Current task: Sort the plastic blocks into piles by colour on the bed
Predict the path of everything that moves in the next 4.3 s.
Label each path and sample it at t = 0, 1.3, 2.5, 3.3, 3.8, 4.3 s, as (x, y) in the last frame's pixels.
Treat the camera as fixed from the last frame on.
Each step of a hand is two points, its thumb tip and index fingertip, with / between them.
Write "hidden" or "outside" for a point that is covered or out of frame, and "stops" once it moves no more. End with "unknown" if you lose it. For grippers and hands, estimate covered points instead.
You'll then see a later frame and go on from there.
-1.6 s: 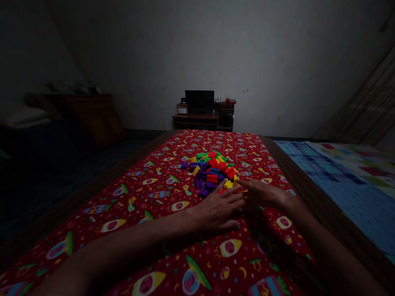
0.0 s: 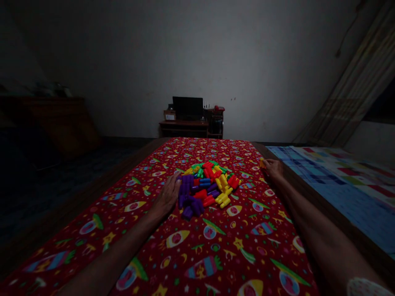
yellow plastic block: (221, 181) (227, 164) hidden hidden hidden hidden
yellow plastic block: hidden (227, 191) (239, 172) (261, 169) (261, 169) hidden
yellow plastic block: hidden hidden (224, 191) (226, 192) (228, 193) (243, 163)
right hand: (263, 160)/(263, 161) (227, 169)/(225, 164) (241, 173)/(246, 177) (229, 186)/(225, 189) (229, 194)/(224, 195) (246, 165)/(250, 170)

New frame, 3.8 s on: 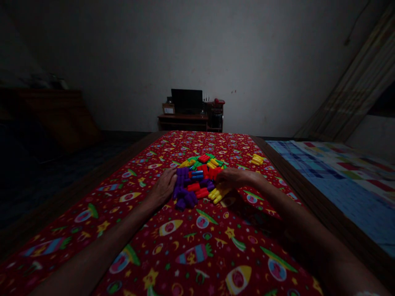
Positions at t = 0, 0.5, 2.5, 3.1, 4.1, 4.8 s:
yellow plastic block: (223, 187) (240, 156) hidden hidden hidden hidden
yellow plastic block: (211, 164) (211, 164) hidden (251, 157) (251, 157) hidden
yellow plastic block: hidden hidden (216, 161) (216, 161) (216, 161) (235, 146)
right hand: (224, 187)/(219, 187) (242, 159)/(246, 164) unknown

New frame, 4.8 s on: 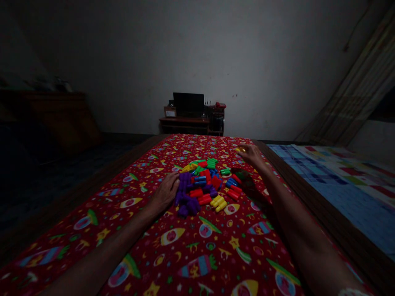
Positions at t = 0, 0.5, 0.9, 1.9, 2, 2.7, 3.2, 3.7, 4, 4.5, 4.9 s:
yellow plastic block: (238, 150) (254, 161) hidden hidden hidden hidden hidden hidden hidden hidden hidden
yellow plastic block: (191, 167) (191, 167) (191, 167) (264, 165) (264, 166) hidden hidden hidden hidden hidden hidden
yellow plastic block: (185, 169) (185, 169) (185, 169) (185, 169) (185, 169) (185, 169) (196, 163) (260, 170) (262, 171) (262, 171) hidden
yellow plastic block: (218, 203) (218, 203) (218, 203) (218, 203) (218, 203) (218, 203) (218, 203) (218, 203) (218, 203) (214, 202) (256, 163)
right hand: (238, 153)/(236, 148) (256, 151)/(256, 151) (203, 165)/(198, 163) (267, 164)/(265, 162) (268, 168)/(266, 165) (193, 165)/(187, 163) (201, 165)/(193, 159) (266, 166)/(262, 163) (260, 162)/(254, 162) (220, 205)/(212, 202) (258, 165)/(255, 159)

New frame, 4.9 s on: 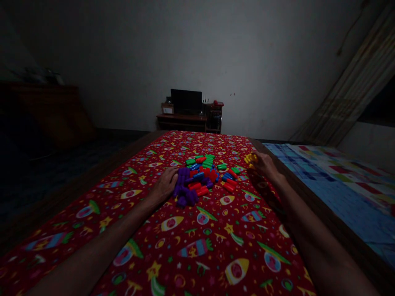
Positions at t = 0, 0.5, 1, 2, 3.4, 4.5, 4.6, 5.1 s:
red plastic block: (202, 191) (202, 191) (202, 191) (202, 191) (223, 160) (228, 161) stops
red plastic block: hidden hidden hidden hidden (217, 186) (215, 175) hidden hidden
left hand: (177, 174)/(181, 171) (177, 174)/(181, 171) (177, 174)/(181, 171) (177, 174)/(182, 171) (176, 174)/(181, 170) (176, 174)/(181, 170) (176, 174)/(181, 171) (191, 181)/(193, 177)
right hand: (252, 161)/(250, 155) (248, 159)/(245, 157) (230, 171)/(226, 171) (223, 174)/(217, 173) (227, 160)/(225, 157) (212, 177)/(214, 178) (210, 169)/(215, 174) (193, 170)/(196, 170)

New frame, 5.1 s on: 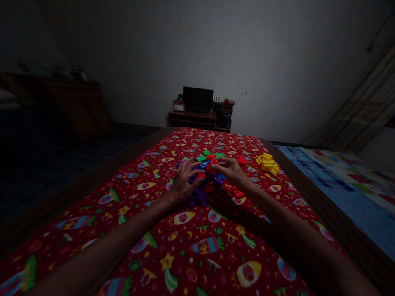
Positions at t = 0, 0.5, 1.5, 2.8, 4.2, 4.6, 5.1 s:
red plastic block: (212, 171) (212, 171) (212, 171) (240, 160) (242, 160) hidden hidden
red plastic block: hidden hidden hidden (211, 176) (223, 175) (245, 164) hidden
left hand: (203, 178)/(205, 174) (208, 183)/(207, 185) (206, 180)/(206, 175) (202, 177)/(206, 179) stops
right hand: (208, 167)/(209, 167) (222, 157)/(221, 165) (245, 158)/(244, 154) (244, 159)/(242, 158) (222, 174)/(218, 173) (250, 160)/(247, 160) (236, 168)/(243, 155)

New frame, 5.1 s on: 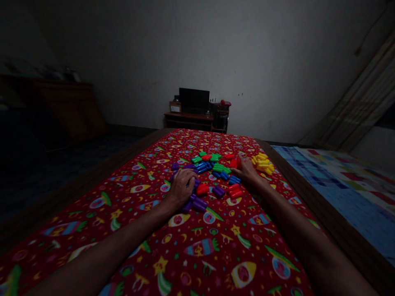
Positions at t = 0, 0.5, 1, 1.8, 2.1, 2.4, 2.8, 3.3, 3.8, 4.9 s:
red plastic block: (207, 158) (207, 158) (207, 158) (231, 156) (233, 156) hidden hidden hidden hidden hidden
red plastic block: (235, 191) (235, 191) (235, 191) (235, 191) (235, 191) (237, 176) (240, 162) (236, 159) hidden hidden
red plastic block: (202, 190) (202, 190) (202, 190) (202, 190) (202, 190) (202, 190) (202, 190) (202, 190) (201, 186) (229, 154)
left hand: (194, 178)/(198, 181) (194, 178)/(198, 181) (194, 178)/(198, 181) (193, 178)/(198, 181) (194, 178)/(198, 181) (194, 178)/(198, 181) (195, 178)/(199, 181) (194, 178)/(199, 181) (176, 169)/(183, 173) (183, 174)/(188, 172)
right hand: (232, 169)/(238, 155) (226, 160)/(233, 151) (210, 156)/(205, 153) (233, 146)/(234, 155) (231, 142)/(233, 151) (234, 202)/(231, 203) (240, 168)/(234, 161) (239, 159)/(236, 158) (206, 188)/(200, 189) (232, 149)/(226, 149)

